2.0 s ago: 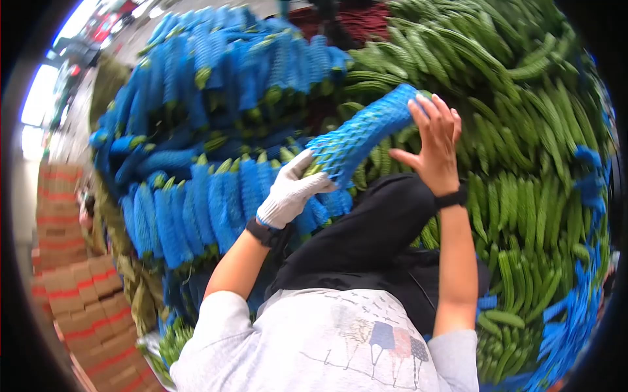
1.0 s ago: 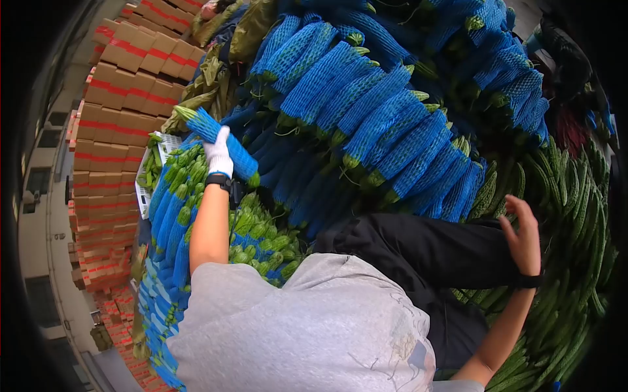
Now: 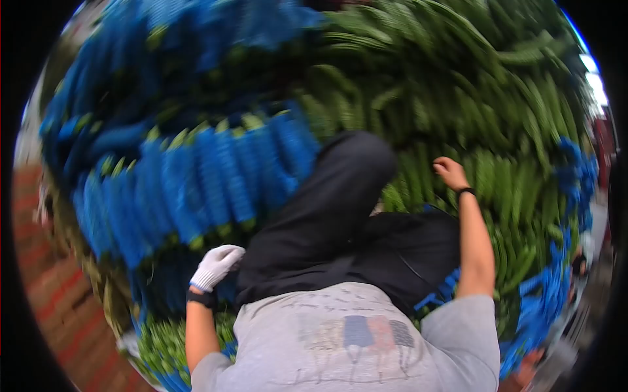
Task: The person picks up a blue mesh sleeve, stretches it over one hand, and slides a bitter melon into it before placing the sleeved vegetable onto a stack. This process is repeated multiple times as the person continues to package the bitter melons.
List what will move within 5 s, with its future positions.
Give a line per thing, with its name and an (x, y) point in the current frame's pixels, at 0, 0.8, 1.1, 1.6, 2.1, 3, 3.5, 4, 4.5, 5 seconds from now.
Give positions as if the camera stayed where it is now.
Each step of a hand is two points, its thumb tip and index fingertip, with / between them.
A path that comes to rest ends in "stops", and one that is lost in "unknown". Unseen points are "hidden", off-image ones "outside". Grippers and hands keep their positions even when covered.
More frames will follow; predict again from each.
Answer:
blue mesh sleeve: hidden (427, 211) (436, 189) (440, 102) (411, 99) (396, 97) (362, 84) (354, 108) (393, 106) (355, 150)
green bitter melon: hidden (402, 91) (402, 91) (402, 91) (402, 91) (402, 91) (402, 91) (397, 91) (473, 70) (448, 61)
left hand: (243, 249)/(247, 253) (341, 135)/(339, 133) (355, 126)/(354, 123) (438, 104)/(435, 86) (403, 110)/(408, 75) (381, 124)/(387, 115) (365, 65)/(385, 76) (362, 95)/(367, 91) (413, 91)/(417, 80) (389, 124)/(388, 92)
right hand: (438, 165)/(437, 161) (425, 218)/(432, 209) (434, 192)/(439, 189) (436, 113)/(445, 102) (420, 93)/(413, 89) (379, 116)/(385, 103) (386, 107)/(380, 109) (390, 89)/(396, 92) (452, 82)/(448, 75) (398, 104)/(404, 102)

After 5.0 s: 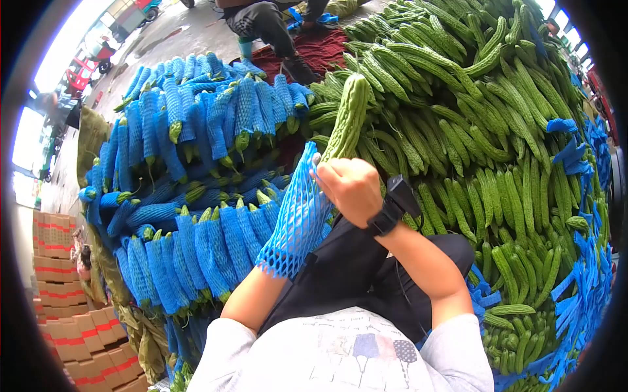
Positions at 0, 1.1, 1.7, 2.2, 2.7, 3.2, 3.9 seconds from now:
blue mesh sleeve: (299, 214) (255, 219) (165, 310) (184, 342) hidden hidden hidden
green bitter melon: (345, 125) (258, 218) (161, 315) (181, 343) hidden hidden hidden
left hand: (324, 188)/(323, 163) (190, 250)/(205, 223) (167, 304)/(161, 305) (196, 348)/(176, 347) (257, 323)/(257, 327) (275, 221)/(278, 219) (311, 216)/(313, 211)
right hand: (323, 172)/(327, 170) (317, 201)/(294, 172) (302, 242)/(289, 228) (321, 227)/(316, 219) (429, 204)/(429, 204) (446, 259)/(450, 257) (442, 262)/(448, 256)

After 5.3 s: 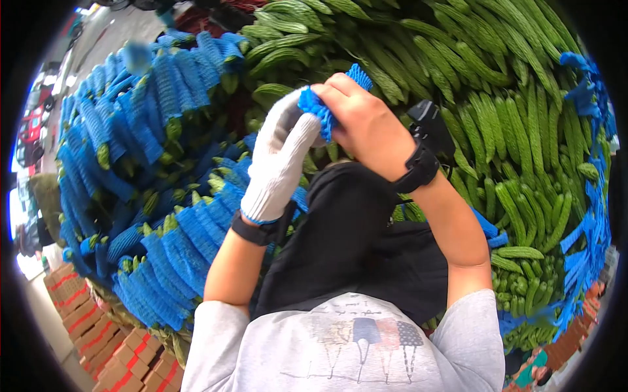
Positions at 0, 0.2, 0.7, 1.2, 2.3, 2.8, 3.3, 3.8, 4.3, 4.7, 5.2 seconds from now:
blue mesh sleeve: (332, 100) (269, 102) (288, 125) (335, 120) (284, 149) (285, 155) (251, 212) (201, 215) (189, 266) (171, 305) (221, 350)
green bitter melon: (383, 80) (383, 80) (383, 80) (383, 80) (379, 76) (410, 71) (263, 95) (195, 205) (186, 274) (169, 311) (221, 350)
left hand: (308, 121)/(305, 94) (254, 122)/(249, 94) (259, 143)/(255, 118) (291, 158)/(293, 144) (309, 141)/(328, 129) (307, 125)/(311, 99) (272, 179)/(259, 134) (223, 270)/(201, 252) (149, 313)/(160, 285) (157, 311)/(162, 294) (218, 344)/(217, 350)
right hand: (332, 120)/(321, 88) (275, 133)/(278, 81) (300, 97)/(302, 100) (266, 146)/(270, 135) (381, 90)/(393, 77) (409, 84)/(396, 88) (288, 192)/(298, 166) (202, 150)/(209, 124) (233, 217)/(175, 212) (227, 319)/(188, 310) (283, 184)/(274, 170)

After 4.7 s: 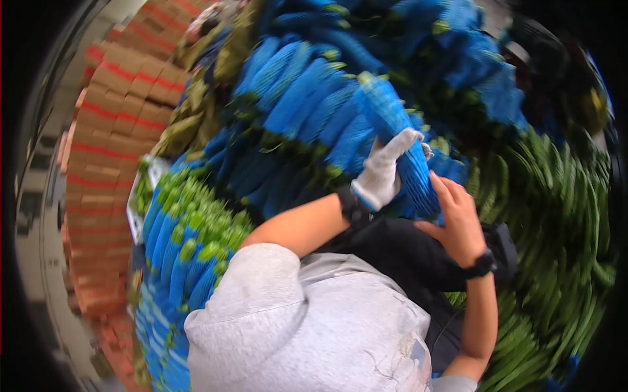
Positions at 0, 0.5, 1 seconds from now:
blue mesh sleeve: (399, 142) (240, 183) hidden
green bitter melon: (399, 142) (238, 181) hidden
left hand: (406, 130)/(417, 133) (248, 178)/(235, 177) (246, 170)/(244, 159)
right hand: (425, 220)/(435, 178) (528, 235)/(528, 225) (528, 273)/(528, 266)

